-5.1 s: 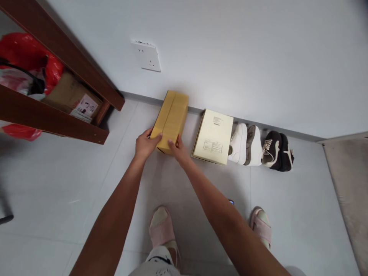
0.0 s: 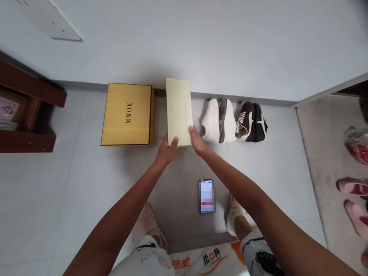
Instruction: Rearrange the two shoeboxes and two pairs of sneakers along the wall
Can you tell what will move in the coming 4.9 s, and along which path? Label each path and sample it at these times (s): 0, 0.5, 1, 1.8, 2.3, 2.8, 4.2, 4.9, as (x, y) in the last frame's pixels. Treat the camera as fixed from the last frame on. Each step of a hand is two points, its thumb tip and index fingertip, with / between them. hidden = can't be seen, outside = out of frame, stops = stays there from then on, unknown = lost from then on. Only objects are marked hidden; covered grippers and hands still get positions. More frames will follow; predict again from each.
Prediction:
white sneaker: (210, 120) (210, 120) (210, 120) (210, 120) (210, 120) (210, 120) (207, 113) (204, 114)
left hand: (177, 137)/(175, 132) (170, 138)/(176, 138) (166, 139)/(162, 134) (163, 140)/(156, 133) (206, 147)/(209, 131) (211, 143)/(201, 132) (214, 131)/(215, 131) (212, 135)/(211, 130)
right hand: (190, 126)/(187, 123) (197, 124)/(195, 118) (202, 127)/(198, 126) (190, 132)/(190, 129) (237, 137)/(236, 134) (223, 141)/(226, 138) (222, 137)/(221, 133) (225, 132)/(225, 128)

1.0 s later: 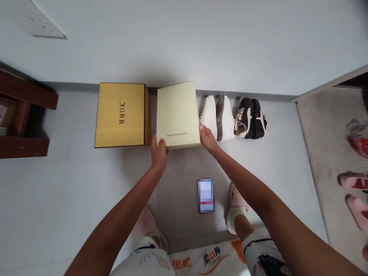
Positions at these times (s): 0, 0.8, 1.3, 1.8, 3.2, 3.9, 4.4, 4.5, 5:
cream shoebox: (178, 115) (171, 115) stops
left hand: (162, 139)/(158, 134) (159, 141)/(152, 133) (204, 146)/(206, 130) (209, 141)/(199, 130) (211, 129)/(213, 128) (210, 133)/(209, 128) (245, 137)/(239, 131) (245, 137)/(239, 132) (247, 133)/(244, 129)
right hand: (199, 125)/(195, 124) (187, 131)/(187, 127) (235, 134)/(235, 131) (221, 139)/(225, 135) (220, 134)/(219, 131) (223, 129)/(223, 125) (255, 136)/(259, 132) (254, 136)/(259, 133) (255, 133)/(255, 129)

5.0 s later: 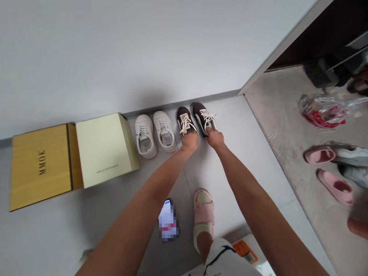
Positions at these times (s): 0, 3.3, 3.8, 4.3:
gold MMOK shoebox: (45, 164) (45, 164) (46, 163) (21, 170)
dark sneaker with cream stripe: (204, 120) (185, 131) stops
left hand: (196, 141)/(194, 137) (29, 192)/(14, 182) (24, 195)/(40, 191) outside
right hand: (206, 139)/(206, 133) (123, 165)/(131, 158) (60, 195)/(68, 182) (65, 210)/(69, 205)

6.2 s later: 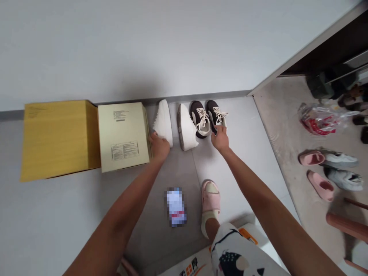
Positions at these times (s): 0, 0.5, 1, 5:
gold MMOK shoebox: (60, 139) (60, 139) (60, 139) (29, 145)
dark sneaker with cream stripe: (200, 119) (205, 119) (211, 120) (167, 132)
dark sneaker with cream stripe: (216, 117) (226, 116) (225, 121) (178, 134)
right hand: (212, 135)/(212, 128) (233, 125)/(230, 128) (233, 131)/(235, 127) (55, 166)/(78, 152)

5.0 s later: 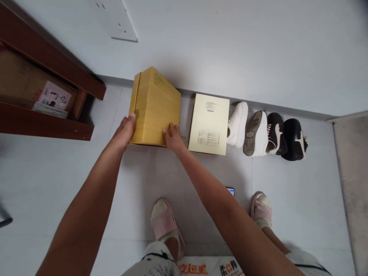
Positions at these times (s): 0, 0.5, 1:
gold MMOK shoebox: (155, 108) (156, 109) (170, 110)
right hand: (161, 129)/(170, 124) (157, 126)/(169, 118) (176, 132)/(177, 121)

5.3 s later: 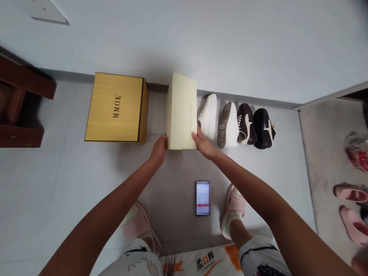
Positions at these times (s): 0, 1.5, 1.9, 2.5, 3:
cream shoebox: (182, 112) (170, 114) stops
left hand: (165, 136)/(171, 137) (149, 135)/(149, 129) (172, 143)/(168, 128) (212, 140)/(199, 126) (212, 138)/(206, 131)

